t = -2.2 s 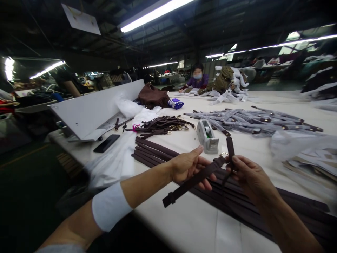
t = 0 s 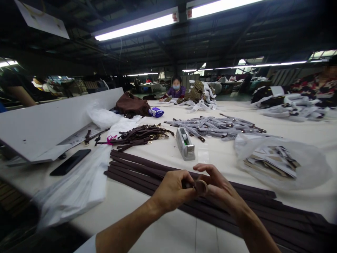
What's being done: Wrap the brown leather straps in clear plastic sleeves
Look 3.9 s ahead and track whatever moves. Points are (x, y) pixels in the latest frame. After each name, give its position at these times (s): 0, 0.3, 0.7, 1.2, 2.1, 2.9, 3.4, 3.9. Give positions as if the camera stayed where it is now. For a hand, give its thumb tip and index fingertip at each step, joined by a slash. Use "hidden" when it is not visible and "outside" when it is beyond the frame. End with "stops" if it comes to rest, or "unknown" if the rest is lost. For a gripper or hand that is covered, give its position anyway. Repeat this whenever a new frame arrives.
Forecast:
brown leather strap with gold buckle: (199, 186) (199, 186) (213, 184) (217, 188) (202, 198) (195, 192) (189, 196) (197, 204)
left hand: (204, 192)/(195, 191) (206, 192)/(204, 188) (207, 189)/(200, 192) (205, 192)/(200, 193) (202, 204)/(198, 201) (197, 196)/(191, 191) (192, 200)/(191, 206) (194, 212)/(196, 220)
right hand: (205, 185)/(197, 172) (199, 192)/(193, 176) (245, 169)/(220, 158) (232, 181)/(220, 180) (210, 203)/(202, 202) (204, 189)/(198, 190) (205, 187)/(204, 195) (195, 189)/(204, 203)

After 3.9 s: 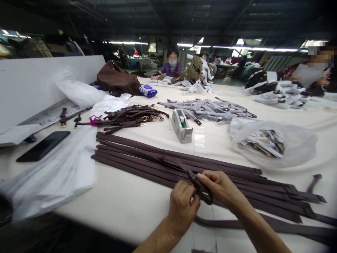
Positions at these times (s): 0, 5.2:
brown leather strap with gold buckle: (199, 187) (334, 226)

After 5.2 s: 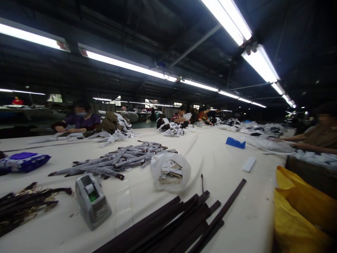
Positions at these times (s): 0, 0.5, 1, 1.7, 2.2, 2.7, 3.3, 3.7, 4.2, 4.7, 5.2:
brown leather strap with gold buckle: (221, 214) (206, 246) (170, 247) outside outside outside outside (185, 247) (181, 252) outside outside

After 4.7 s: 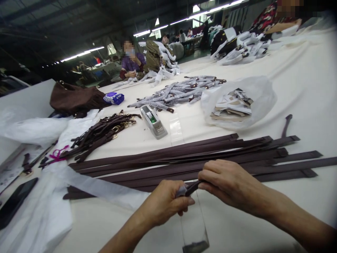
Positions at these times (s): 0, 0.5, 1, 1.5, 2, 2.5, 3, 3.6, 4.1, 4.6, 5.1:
brown leather strap with gold buckle: (203, 183) (200, 188) (193, 193) (201, 186) (198, 190) (192, 191) (185, 192) (188, 200) (160, 223) outside outside
clear plastic sleeve: (124, 196) (117, 198) (109, 204) (108, 209) (108, 209) (111, 214) (113, 201) (102, 236) outside outside outside
left hand: (194, 202)/(188, 206) (194, 209)/(188, 206) (193, 210)/(189, 205) (197, 215)/(192, 189) (186, 211)/(180, 199) (191, 201)/(187, 187) (174, 203)/(167, 198) (192, 225)/(187, 222) unknown
right hand: (202, 183)/(207, 186) (197, 187)/(203, 191) (192, 193)/(191, 193) (199, 194)/(198, 188) (202, 192)/(204, 190) (192, 195)/(196, 201) (183, 193)/(191, 199) (188, 204)/(193, 206) unknown

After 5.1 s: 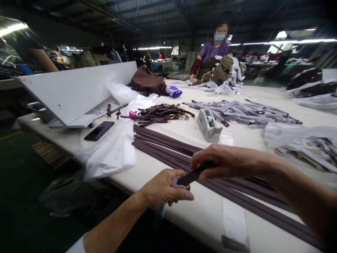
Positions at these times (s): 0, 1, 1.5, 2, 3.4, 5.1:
brown leather strap with gold buckle: (191, 177) hidden hidden (107, 189) (191, 187) (219, 163)
clear plastic sleeve: (175, 183) hidden hidden (114, 209) (191, 187) (223, 160)

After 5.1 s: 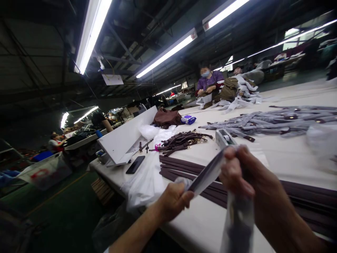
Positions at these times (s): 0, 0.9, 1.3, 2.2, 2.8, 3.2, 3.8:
brown leather strap with gold buckle: (207, 174) (184, 198) (204, 192) (204, 213) (212, 218) (211, 216) (224, 227)
clear plastic sleeve: (210, 172) (184, 198) (207, 193) (204, 216) (216, 221) (212, 217) (224, 227)
left hand: (192, 191)/(190, 204) (180, 175)/(180, 185) (192, 205)/(197, 226) (211, 192)/(207, 206) (219, 233)/(207, 230) outside/(212, 234) (223, 243)/(209, 243)
right hand: (237, 152)/(226, 159) (205, 208)/(202, 191) (202, 173)/(194, 171) (202, 224)/(198, 244) (251, 220)/(248, 214) (238, 239)/(239, 249) (241, 224)/(226, 210)

